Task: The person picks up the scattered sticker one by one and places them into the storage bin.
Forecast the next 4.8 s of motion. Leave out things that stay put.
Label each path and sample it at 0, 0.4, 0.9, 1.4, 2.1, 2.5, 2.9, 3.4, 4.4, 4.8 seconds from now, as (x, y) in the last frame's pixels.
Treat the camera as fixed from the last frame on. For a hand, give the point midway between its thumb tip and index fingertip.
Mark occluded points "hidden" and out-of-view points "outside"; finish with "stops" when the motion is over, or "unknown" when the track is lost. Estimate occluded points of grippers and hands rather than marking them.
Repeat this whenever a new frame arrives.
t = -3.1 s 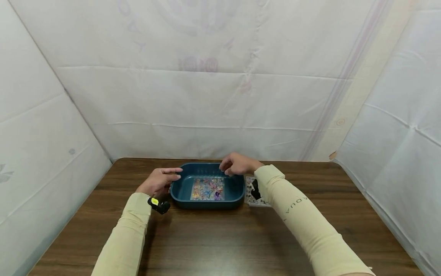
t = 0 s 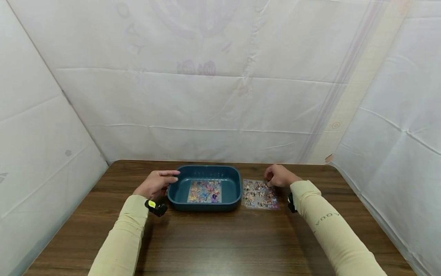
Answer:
clear cartoon sticker sheet: (260, 194) (260, 194) (260, 193) (261, 193) (262, 192) (263, 190) (262, 193) (261, 192) (265, 184) (262, 182)
right hand: (262, 183) (264, 184) (265, 180) (266, 179) (266, 176) (266, 174) (266, 175) (265, 179) (269, 173) (266, 170)

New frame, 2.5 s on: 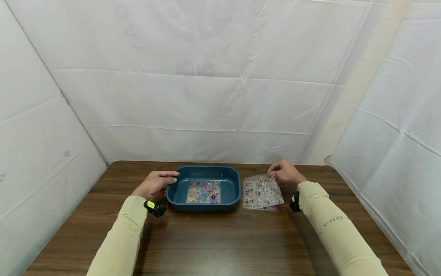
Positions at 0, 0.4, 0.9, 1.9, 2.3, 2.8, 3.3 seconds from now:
clear cartoon sticker sheet: (262, 191) (261, 193) (260, 193) (264, 185) (261, 182) (257, 181) (246, 181)
right hand: (265, 175) (265, 176) (264, 179) (268, 173) (265, 170) (261, 168) (252, 167)

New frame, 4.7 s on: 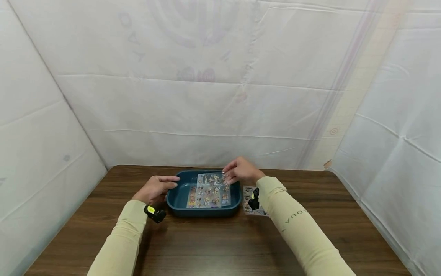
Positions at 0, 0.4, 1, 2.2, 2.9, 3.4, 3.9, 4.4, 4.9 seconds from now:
clear cartoon sticker sheet: (213, 189) (208, 190) (205, 191) (204, 194) stops
right hand: (219, 173) (215, 174) (211, 176) (210, 180) (208, 182) (211, 180) (217, 178) (224, 177) (233, 176)

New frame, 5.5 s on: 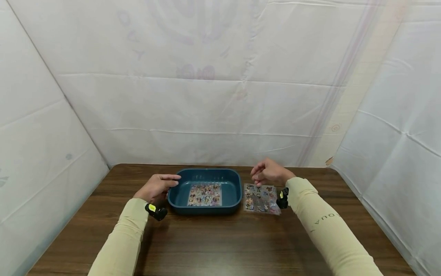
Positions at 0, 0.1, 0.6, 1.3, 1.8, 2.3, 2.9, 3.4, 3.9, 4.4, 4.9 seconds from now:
partly used clear sticker sheet: (261, 199) (261, 199) (261, 199) (261, 199) (260, 197) (260, 199) (261, 196) (260, 195) (262, 192) (263, 189) (260, 186)
right hand: (248, 177) (250, 177) (260, 180) (268, 188) (270, 188) (270, 187) (268, 187) (266, 182) (267, 179) (267, 175) (264, 173)

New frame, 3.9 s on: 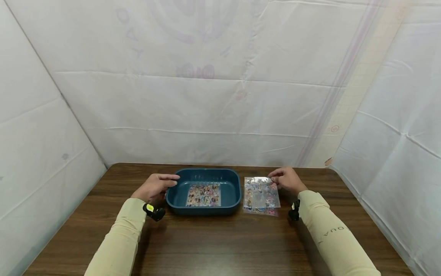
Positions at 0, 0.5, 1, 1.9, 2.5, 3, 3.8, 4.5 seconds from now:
partly used clear sticker sheet: (261, 192) (262, 189) (260, 187) (244, 186) (227, 186) (216, 187) (204, 190) (203, 193)
right hand: (266, 179) (267, 176) (264, 173) (248, 171) (233, 171) (222, 172) (211, 175) (209, 179)

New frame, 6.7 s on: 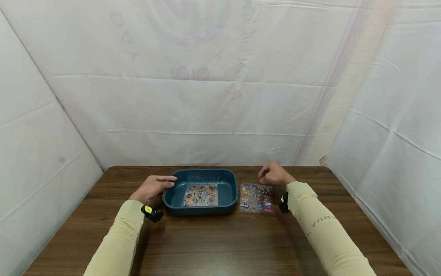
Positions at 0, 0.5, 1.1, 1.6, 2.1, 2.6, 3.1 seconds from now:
right hand: (255, 180) (262, 188) (261, 186) (261, 186) (263, 182) (264, 181) (263, 177)

